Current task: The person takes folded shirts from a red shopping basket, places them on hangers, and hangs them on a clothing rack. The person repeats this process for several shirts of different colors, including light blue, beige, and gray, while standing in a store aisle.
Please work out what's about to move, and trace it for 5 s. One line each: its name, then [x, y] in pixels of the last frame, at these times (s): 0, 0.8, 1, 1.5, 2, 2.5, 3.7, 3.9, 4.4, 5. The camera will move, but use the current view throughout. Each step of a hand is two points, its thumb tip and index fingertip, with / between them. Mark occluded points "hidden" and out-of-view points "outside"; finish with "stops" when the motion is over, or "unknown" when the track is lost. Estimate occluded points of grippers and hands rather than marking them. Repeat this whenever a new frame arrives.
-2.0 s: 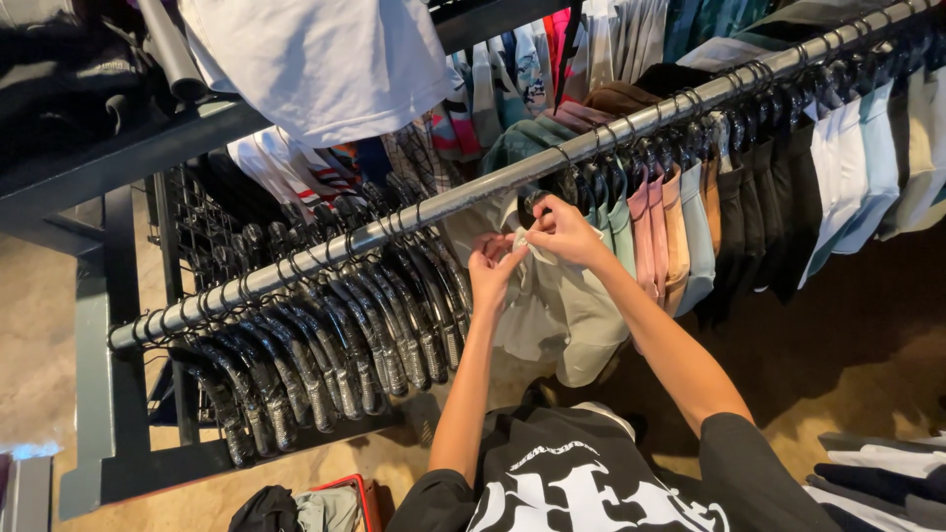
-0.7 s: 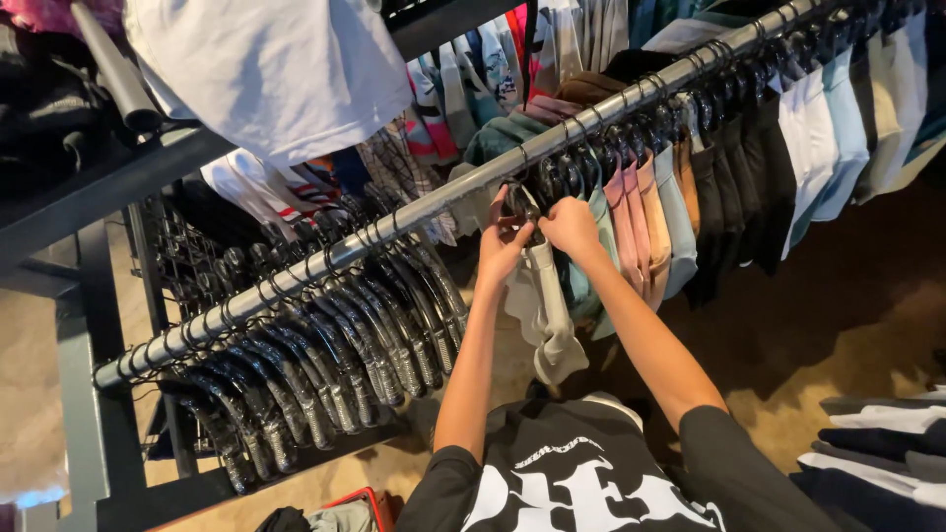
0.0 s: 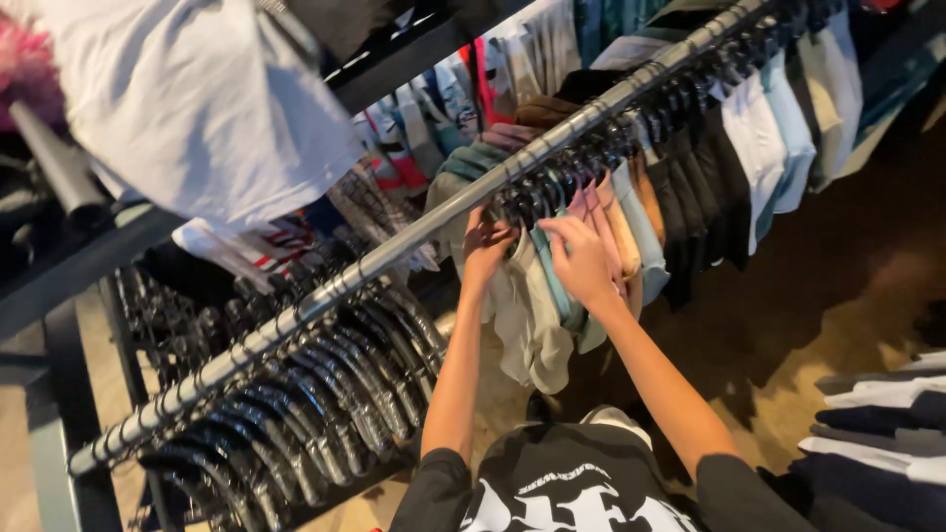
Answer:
beige polo shirt: [523, 307] [527, 275] stops
left hand: [516, 234]/[492, 201] [838, 367]/[846, 355] [923, 372]/[929, 368] outside outside outside outside outside outside outside
right hand: [553, 236]/[544, 224] [865, 362]/[854, 359] outside/[943, 378] outside outside outside outside outside outside outside

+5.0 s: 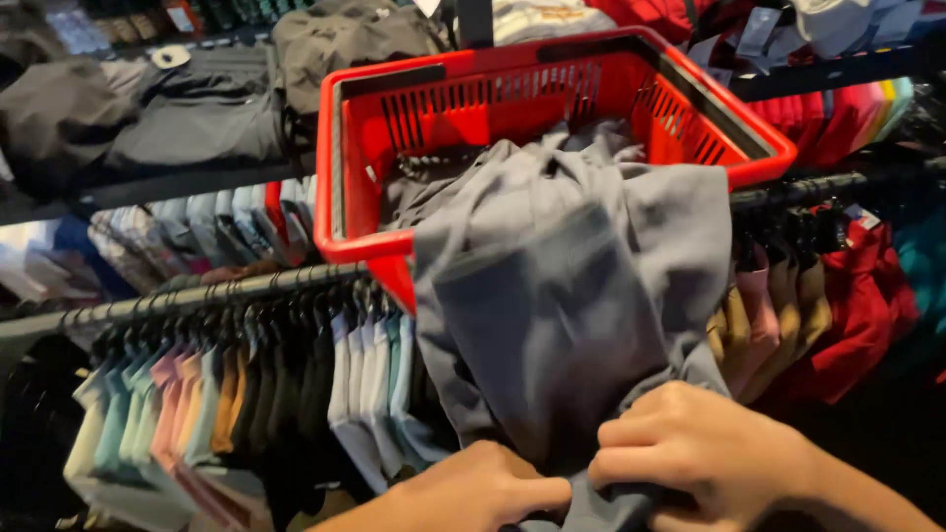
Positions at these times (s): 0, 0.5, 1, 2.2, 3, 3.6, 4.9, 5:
gray polo shirt: [569, 310] [459, 390] outside outside outside outside outside outside
black hanger: hidden hidden hidden outside [30, 369] [12, 500] outside outside
left hand: [539, 529]/[553, 515] outside outside outside outside outside outside outside
right hand: [656, 525]/[613, 478] outside outside outside [43, 386]/[59, 373] [87, 526]/outside [17, 490]/[30, 477] [28, 479]/[47, 470]

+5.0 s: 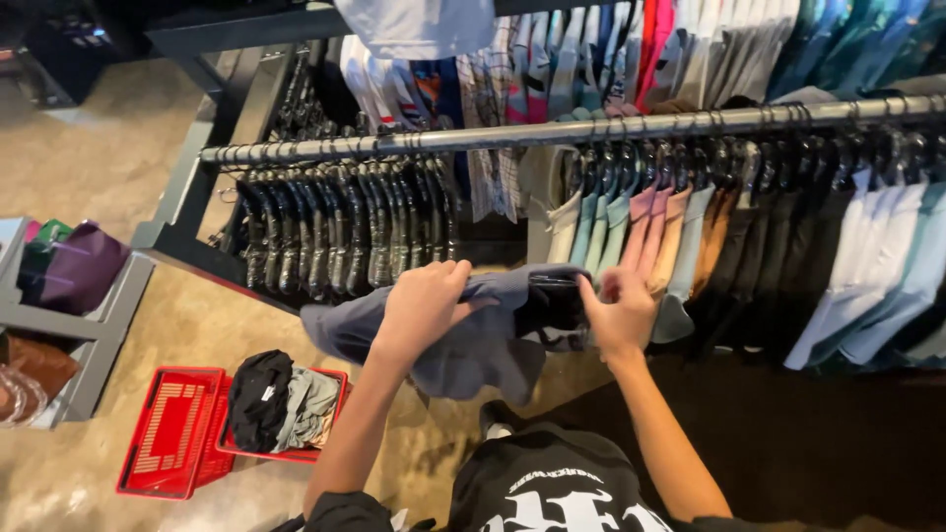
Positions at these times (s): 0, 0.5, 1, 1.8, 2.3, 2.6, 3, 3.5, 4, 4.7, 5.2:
gray polo shirt: [451, 332] [467, 340] [507, 337] [516, 286] [516, 278] [516, 276] [530, 279] [524, 280] [524, 285] [519, 283] [540, 287]
black hanger: [544, 284] [515, 292] [517, 299] [506, 219] [504, 171] [507, 163] [516, 166] [503, 167] [503, 167] [503, 167] [543, 175]
left hand: [487, 305]/[460, 282] [479, 315]/[451, 291] [504, 318]/[503, 288] [509, 246]/[488, 247] [493, 233]/[496, 224] [483, 234]/[487, 223] [475, 222]/[478, 213] [471, 204]/[472, 194] [472, 205]/[469, 198] [481, 211]/[476, 194] [539, 190]/[531, 164]
right hand: [580, 280]/[595, 275] [537, 298]/[544, 271] [559, 314]/[564, 291] [542, 269]/[553, 265] [518, 213]/[534, 225] [491, 191]/[499, 185] [509, 197]/[514, 194] [498, 203]/[507, 195] [478, 210]/[490, 193] [489, 201]/[499, 194] [561, 185]/[565, 190]

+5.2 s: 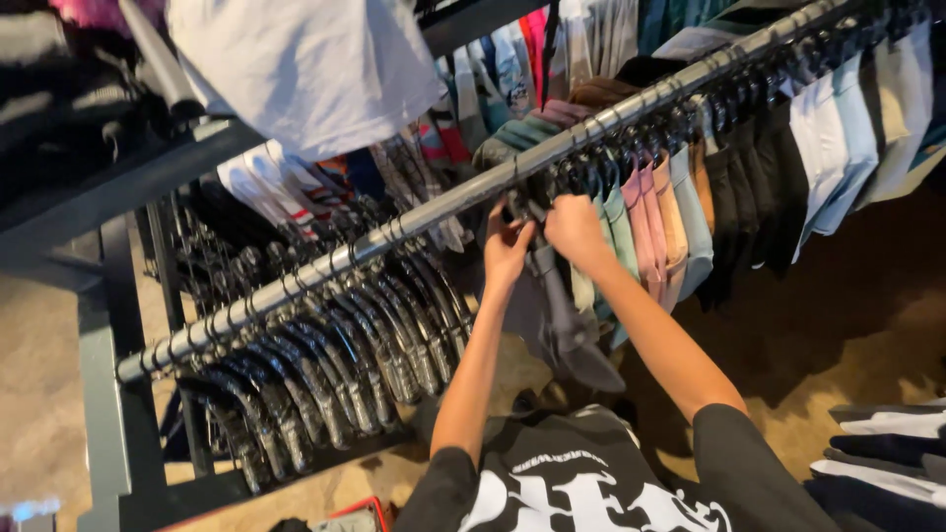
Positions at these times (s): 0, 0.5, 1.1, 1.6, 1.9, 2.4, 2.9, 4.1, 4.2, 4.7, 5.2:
gray polo shirt: [550, 310] [547, 301] [547, 292] [540, 292] stops
black hanger: [523, 207] [522, 201] [537, 192] [513, 211] [513, 211] [513, 211] [513, 211] hidden hidden hidden hidden
pink feather duster: [96, 9] [96, 9] [96, 9] hidden hidden hidden hidden outside outside outside outside
left hand: [532, 224]/[506, 201] [526, 220]/[501, 193] [542, 212]/[523, 180] [620, 280]/[609, 258] [702, 350]/[701, 325] [579, 434]/[570, 418] [449, 453]/[446, 430] [95, 62]/[83, 12] [115, 15]/outside outside outside
right hand: [551, 209]/[556, 212] [543, 177]/[548, 181] [562, 196]/[556, 190] [659, 313]/[658, 301] [704, 338]/[697, 329] [600, 422]/[589, 412] [448, 469]/[437, 458] [129, 51]/[114, 19] [148, 6]/outside outside outside

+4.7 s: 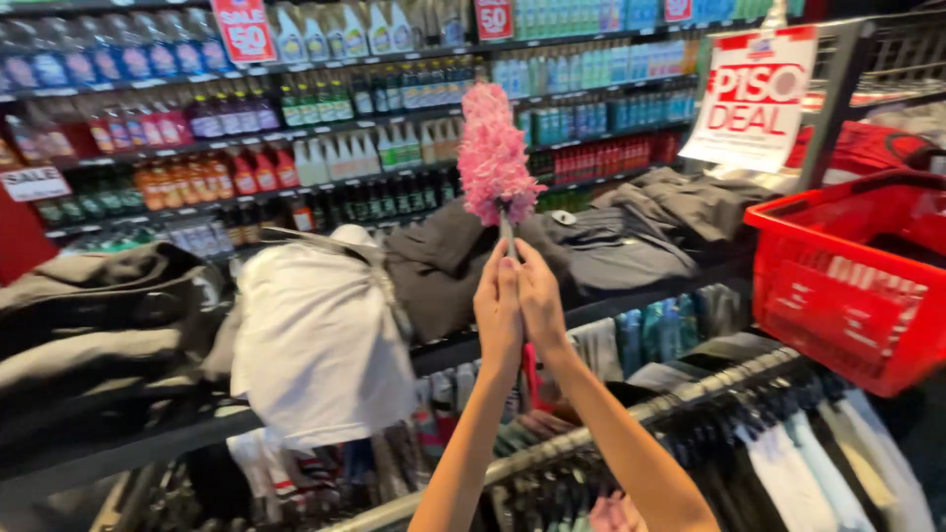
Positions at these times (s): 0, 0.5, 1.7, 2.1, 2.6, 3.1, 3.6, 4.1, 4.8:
pink feather duster: [495, 166] [544, 204] hidden hidden hidden hidden hidden hidden hidden
left hand: [507, 261]/[507, 239] [604, 269]/[593, 256] outside outside outside outside outside outside outside
right hand: [518, 260]/[513, 240] [603, 266]/[592, 256] outside outside outside outside outside outside outside

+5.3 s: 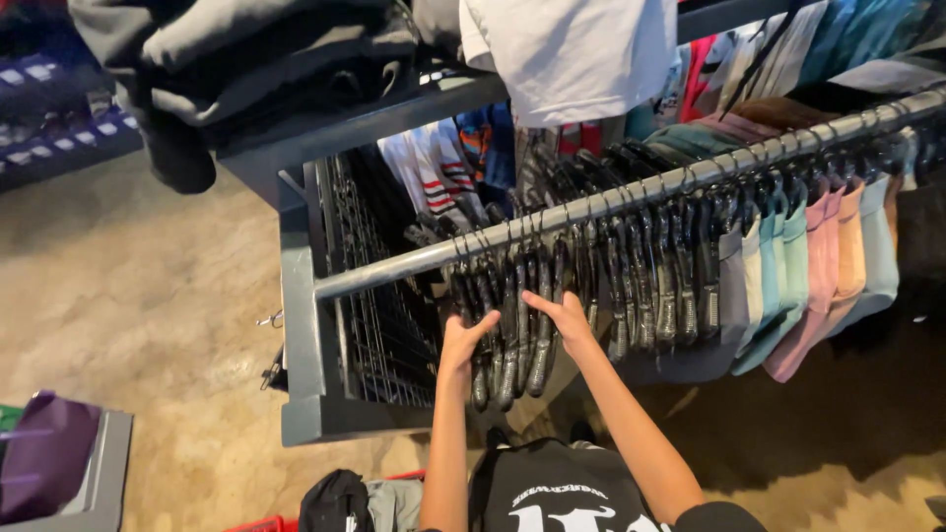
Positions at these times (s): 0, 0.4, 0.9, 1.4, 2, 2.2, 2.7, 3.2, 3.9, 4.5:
bunch of black hangers: [506, 310] [510, 320] [509, 316] [521, 321] [533, 391] [541, 431] [553, 465] [592, 244] outside outside
left hand: [493, 316]/[488, 306] [516, 324]/[505, 309] [517, 323]/[496, 303] [524, 330]/[503, 307] [560, 431]/[528, 402] [569, 488]/[532, 445] outside/[535, 504] [577, 347]/[544, 268] outside outside
right hand: [528, 298]/[536, 291] [528, 315]/[532, 296] [528, 323]/[527, 314] [538, 330]/[537, 314] [573, 431]/[569, 403] [584, 484]/[580, 449] outside/[592, 512] [649, 336]/[634, 293] outside outside

